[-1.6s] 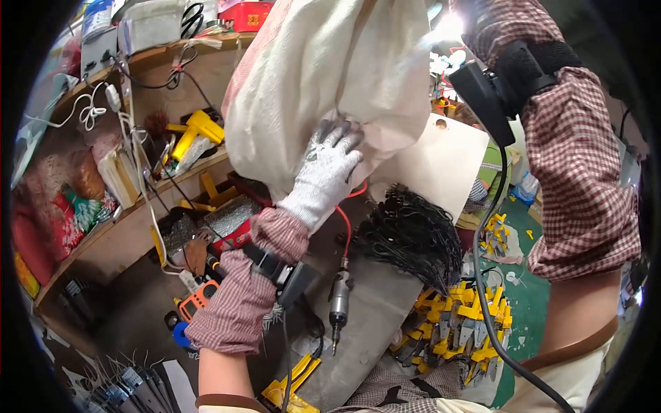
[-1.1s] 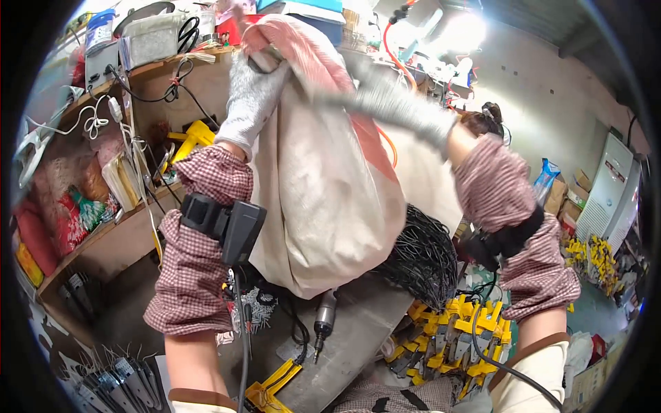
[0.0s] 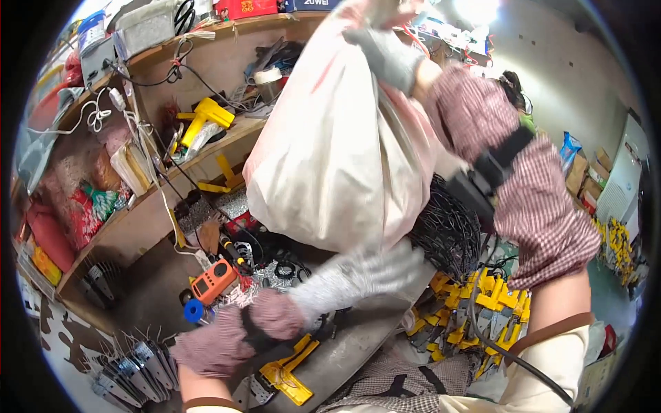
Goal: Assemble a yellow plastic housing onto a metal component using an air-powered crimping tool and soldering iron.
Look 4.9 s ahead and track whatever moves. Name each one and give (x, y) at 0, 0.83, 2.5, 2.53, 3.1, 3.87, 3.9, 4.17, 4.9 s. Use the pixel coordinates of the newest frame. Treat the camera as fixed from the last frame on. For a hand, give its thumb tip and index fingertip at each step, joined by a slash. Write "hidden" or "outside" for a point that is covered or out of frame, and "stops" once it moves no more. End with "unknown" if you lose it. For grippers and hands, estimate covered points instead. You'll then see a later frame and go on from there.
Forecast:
white woven sack with pink stripe: (336, 145) (328, 99) (343, 127) (346, 126) (351, 103) (376, 126) (361, 124) (383, 74) (309, 285)
heap of yellow plastic housing shells: hidden hidden hidden hidden hidden hidden hidden (342, 188) (323, 185)
left hand: (375, 264)/(404, 253) (345, 186)/(365, 186) (342, 225)/(350, 200) (342, 199)/(344, 179) (296, 180)/(296, 157) (360, 240)/(371, 223) (362, 233)/(373, 215) (344, 185)/(349, 163) (276, 325)/(271, 309)
right hand: (351, 43)/(346, 48) (413, 68)/(400, 67) (373, 24)/(350, 11) (382, 30)/(360, 17) (407, 37)/(409, 18) (412, 63)/(418, 39) (400, 55)/(414, 25) (456, 7)/outside (586, 351)/(641, 190)

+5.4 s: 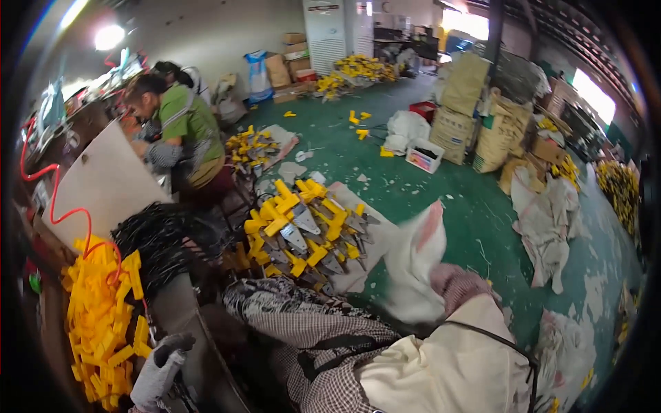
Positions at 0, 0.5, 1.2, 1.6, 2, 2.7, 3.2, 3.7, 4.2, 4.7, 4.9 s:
yellow plastic housing cover: hidden (142, 348) (142, 348) (142, 348) (142, 348) (118, 329) (184, 392) (141, 373) (177, 402) outside outside
left hand: (187, 355)/(190, 342) outside/(226, 409) outside outside outside outside outside outside outside outside outside
right hand: (465, 332)/(487, 343) (373, 221)/(373, 214) (199, 393)/(194, 405) (204, 409)/outside outside (122, 340)/(115, 325) (194, 386)/(181, 382) (153, 391)/(147, 386) outside outside outside

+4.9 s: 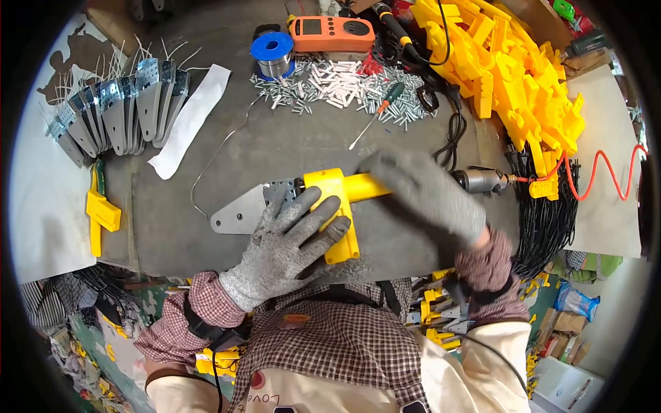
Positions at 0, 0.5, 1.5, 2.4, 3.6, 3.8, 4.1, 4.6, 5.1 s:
silver pneumatic screwdriver with red hose: (475, 182) (486, 182) (524, 201) (531, 202) stops
metal heating plate with yellow half-housing and cord: (310, 200) (323, 199) (334, 197) (325, 200) (325, 200) (325, 200) (325, 200) (334, 209) (325, 206)
yellow plastic housing cover: (336, 204) (351, 207) (365, 208) (349, 209) (349, 209) (349, 209) (349, 209) (355, 211) (343, 245)
left hand: (321, 263)/(342, 222) (369, 210)/(370, 176) (395, 205)/(392, 171) (266, 100)/(267, 90) (293, 157)/(294, 125) (279, 109)/(277, 94) (274, 110)/(273, 96) (362, 154)/(378, 132) (391, 202)/(425, 181)
right hand: (376, 184)/(365, 163) (457, 180)/(462, 172) (510, 222)/(516, 197) (343, 95)/(343, 88) (330, 134)/(329, 119) (307, 96)/(305, 88) (315, 83)/(316, 75) (438, 194)/(433, 188) (407, 212)/(411, 200)

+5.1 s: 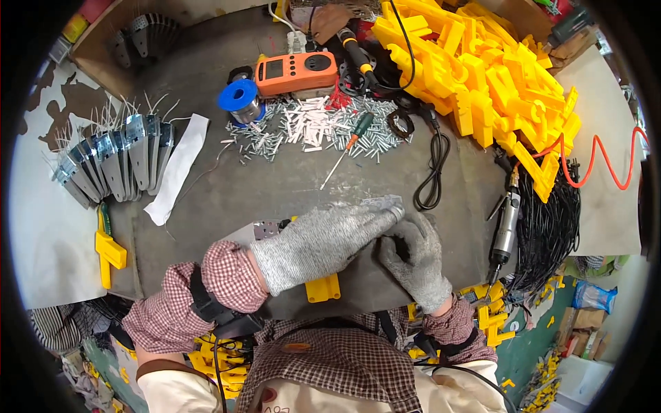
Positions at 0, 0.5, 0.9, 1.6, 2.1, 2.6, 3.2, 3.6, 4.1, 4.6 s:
silver pneumatic screwdriver with red hose: (506, 227) (506, 227) (506, 227) (506, 227) (506, 227) (516, 220) (534, 201) (452, 238) (418, 222) (433, 217)
yellow plastic housing cover: (324, 279) (320, 248) (319, 250) (324, 252) (325, 249) (334, 246) (333, 247) (333, 254) stops
left hand: (365, 236)/(398, 212) (325, 171)/(337, 154) (306, 156)/(315, 140) (304, 236)/(319, 202) (315, 300)/(323, 217) (360, 258)/(374, 203) (380, 239)/(384, 203) (381, 238)/(387, 208) (377, 241)/(377, 215) (373, 242)/(385, 204)
right hand: (385, 243)/(387, 231) (386, 246)/(386, 233) (380, 243)/(379, 218) (380, 243)/(378, 220) (376, 240)/(372, 211) (496, 230)/(524, 206) (552, 194)/(548, 138) (489, 257)/(478, 182) (452, 270)/(443, 203) (454, 252)/(457, 194)

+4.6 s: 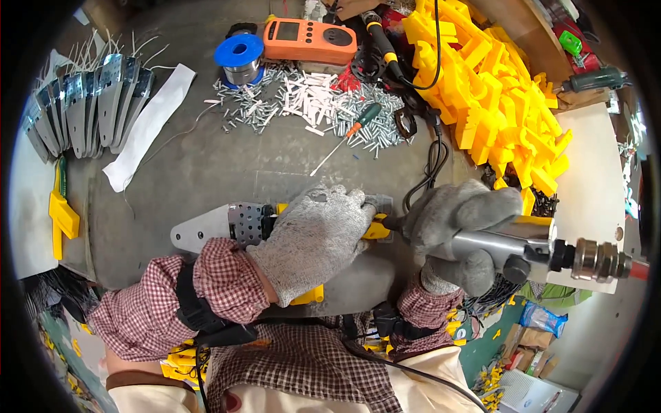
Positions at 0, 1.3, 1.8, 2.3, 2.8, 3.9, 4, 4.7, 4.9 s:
silver pneumatic screwdriver with red hose: (487, 243) (458, 186) (413, 201) (408, 183) (429, 251) (450, 132) (456, 139) (476, 228) (476, 228)
metal heating plate with yellow half-housing and cord: (281, 224) (287, 228) (288, 223) (295, 234) (295, 242) (277, 280) (286, 273) (290, 249) (285, 254)
yellow plastic housing cover: (312, 253) (311, 248) (309, 253) (321, 255) (314, 267) (303, 269) (305, 252) (264, 232) (258, 239)
left hand: (360, 241)/(380, 203) (308, 241)/(308, 198) (305, 243)/(308, 199) (313, 245)/(314, 199) (318, 254)/(324, 209) (357, 240)/(338, 215) (338, 210)/(315, 198) (278, 82)/(284, 74) (277, 76)/(285, 70)
right hand: (459, 268)/(478, 214) (430, 188)/(411, 102) (385, 231)/(364, 113) (357, 172)/(344, 155) (330, 291)/(316, 222) (457, 143)/(482, 111) (446, 158)/(481, 102) (310, 265)/(283, 240) (320, 261)/(285, 244)

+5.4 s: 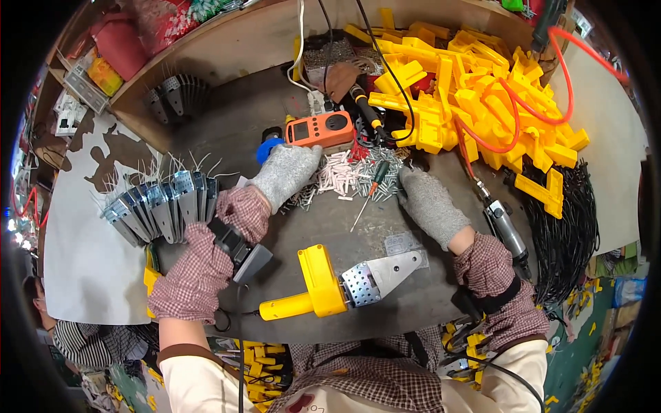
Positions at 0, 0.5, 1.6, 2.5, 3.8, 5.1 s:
silver pneumatic screwdriver with red hose: (505, 231) (505, 231) (505, 231) (505, 230) (446, 247) (443, 234)
metal heating plate with yellow half-housing and cord: (339, 292) (339, 292) (340, 289) (343, 288) (349, 281) (350, 274)
yellow plastic housing cover: (318, 288) (318, 288) (324, 294) (326, 288) (335, 277) (325, 264)
left hand: (304, 170)/(309, 158) (325, 213)/(335, 204) (345, 314)/(347, 280) (353, 302)/(346, 274) (365, 298)/(356, 266) (359, 285)/(366, 245)
right hand: (403, 191)/(407, 184) (385, 253)/(382, 241) (366, 303)/(361, 288) (508, 247)/(514, 218) (450, 235)/(441, 226) (448, 218)/(439, 209)

